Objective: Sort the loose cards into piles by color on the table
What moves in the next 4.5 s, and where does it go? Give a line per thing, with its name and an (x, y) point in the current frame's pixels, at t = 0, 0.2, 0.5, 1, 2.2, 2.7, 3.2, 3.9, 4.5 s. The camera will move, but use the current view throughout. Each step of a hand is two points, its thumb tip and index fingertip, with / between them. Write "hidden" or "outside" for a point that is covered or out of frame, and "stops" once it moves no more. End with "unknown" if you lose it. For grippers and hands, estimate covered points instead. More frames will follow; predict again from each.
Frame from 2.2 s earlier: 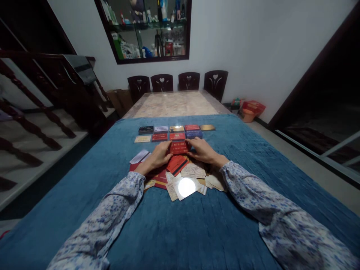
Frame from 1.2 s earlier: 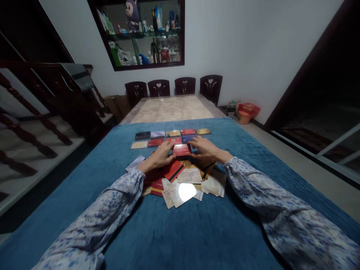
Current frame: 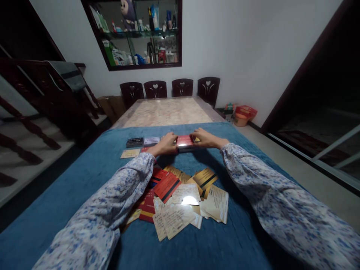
left hand: (177, 146)/(178, 143) (178, 143)/(178, 140) (178, 141)/(178, 138) (179, 142)/(179, 139) (176, 141)/(179, 140) (179, 138)/(180, 139) (180, 143)/(180, 144) (183, 157)/(187, 158) (193, 170)/(196, 169)
right hand: (192, 145)/(191, 142) (192, 141)/(192, 139) (191, 140)/(191, 137) (192, 140)/(191, 138) (192, 139)/(189, 137) (193, 136)/(190, 135) (196, 141)/(194, 143) (203, 155)/(201, 157) (211, 166)/(206, 166)

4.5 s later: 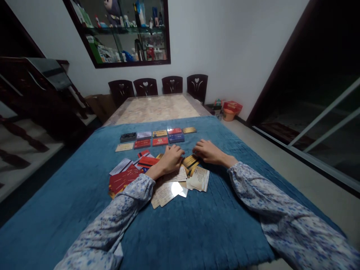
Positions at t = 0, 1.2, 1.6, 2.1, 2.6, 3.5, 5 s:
gold card with black stripe: (191, 162) (191, 162) (191, 161) (189, 157) (188, 154) (185, 151) (185, 151)
left hand: (181, 158)/(184, 157) (191, 169)/(185, 167) (188, 167)/(184, 167) (183, 159)/(183, 162) (180, 154)/(181, 158) (175, 155)/(180, 149) (179, 158)/(179, 151)
right hand: (197, 154)/(193, 154) (197, 162)/(189, 158) (197, 162)/(190, 159) (195, 157)/(191, 158) (195, 152)/(191, 153) (195, 152)/(189, 148) (194, 156)/(190, 150)

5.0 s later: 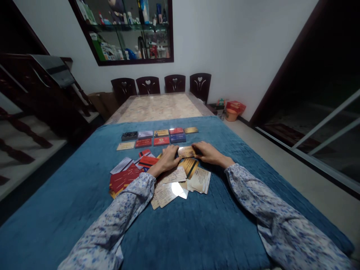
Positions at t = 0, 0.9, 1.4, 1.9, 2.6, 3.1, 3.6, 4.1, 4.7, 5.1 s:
gold card with black stripe: (186, 151) (190, 140) (192, 131) stops
left hand: (180, 158)/(180, 151) (184, 146)/(184, 141) (186, 138)/(186, 134) (186, 134)/(185, 131) (185, 134)/(185, 134) (186, 134)/(185, 134) (186, 133)/(185, 132) (180, 134)/(181, 131) (171, 143)/(173, 139) (162, 152)/(165, 147)
right hand: (195, 156)/(191, 150) (200, 145)/(198, 142) (201, 136)/(197, 133) (199, 132)/(195, 129) (198, 133)/(195, 132) (198, 132)/(194, 132) (198, 133)/(193, 131) (200, 130)/(197, 128) (191, 135)/(190, 136) (182, 144)/(181, 146)

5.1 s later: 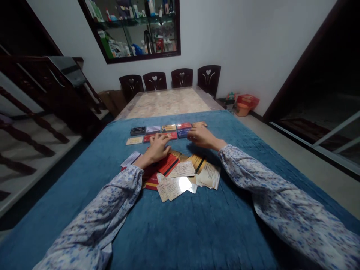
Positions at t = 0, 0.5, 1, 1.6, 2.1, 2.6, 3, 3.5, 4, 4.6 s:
red card with black stripe: (168, 164) (168, 164) (168, 164) (166, 164) (165, 163) (164, 162) (165, 160) (165, 157) stops
left hand: (170, 147)/(172, 142) (162, 160)/(165, 157) (165, 167)/(164, 164) (168, 174)/(164, 169) (166, 172)/(163, 173) (162, 168)/(163, 171) (158, 161)/(161, 164) (154, 159)/(161, 152) (156, 160)/(160, 152) (157, 162)/(159, 150)
right hand: (190, 139)/(188, 140) (178, 154)/(175, 153) (177, 166)/(170, 161) (176, 166)/(170, 162) (174, 167)/(170, 162) (174, 161)/(171, 162) (175, 155)/(169, 156) (176, 153)/(170, 149) (176, 155)/(170, 148) (176, 155)/(168, 147)

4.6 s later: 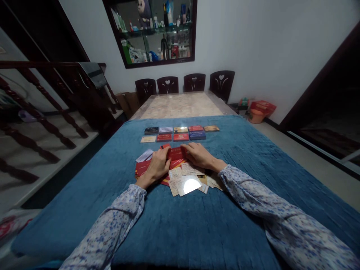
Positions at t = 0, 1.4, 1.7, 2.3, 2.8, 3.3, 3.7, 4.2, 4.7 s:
red card with black stripe: (176, 154) (180, 154) (181, 152) (190, 142) (194, 131) (195, 127) stops
left hand: (168, 160)/(171, 149) (172, 161)/(174, 152) (174, 158)/(174, 151) (180, 148)/(181, 142) (187, 139)/(187, 134) (188, 132)/(187, 130) stops
right hand: (187, 155)/(180, 147) (188, 159)/(185, 150) (190, 157)/(186, 148) (198, 147)/(196, 143) (202, 137)/(201, 134) (204, 130)/(202, 130) stops

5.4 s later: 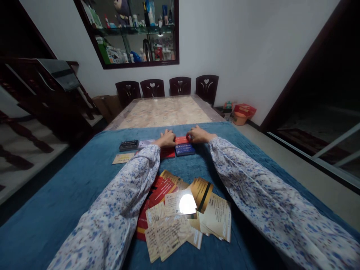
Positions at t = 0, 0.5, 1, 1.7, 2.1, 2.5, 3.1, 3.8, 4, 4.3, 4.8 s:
left hand: (176, 145)/(174, 143) (176, 145)/(175, 144) (176, 145)/(175, 142) (171, 142)/(173, 139) (168, 147)/(170, 147) (165, 155)/(166, 158) (163, 177)/(164, 179) (169, 195)/(170, 195) (171, 201)/(171, 197) (171, 206)/(173, 199) (172, 208)/(172, 202)
right hand: (190, 141)/(187, 139) (190, 143)/(186, 141) (192, 144)/(185, 138) (191, 140)/(186, 138) (192, 144)/(189, 146) (191, 152)/(190, 153) (191, 167)/(189, 169) (191, 181)/(187, 180) (188, 187)/(185, 184) (186, 201)/(182, 189) (187, 207)/(184, 194)

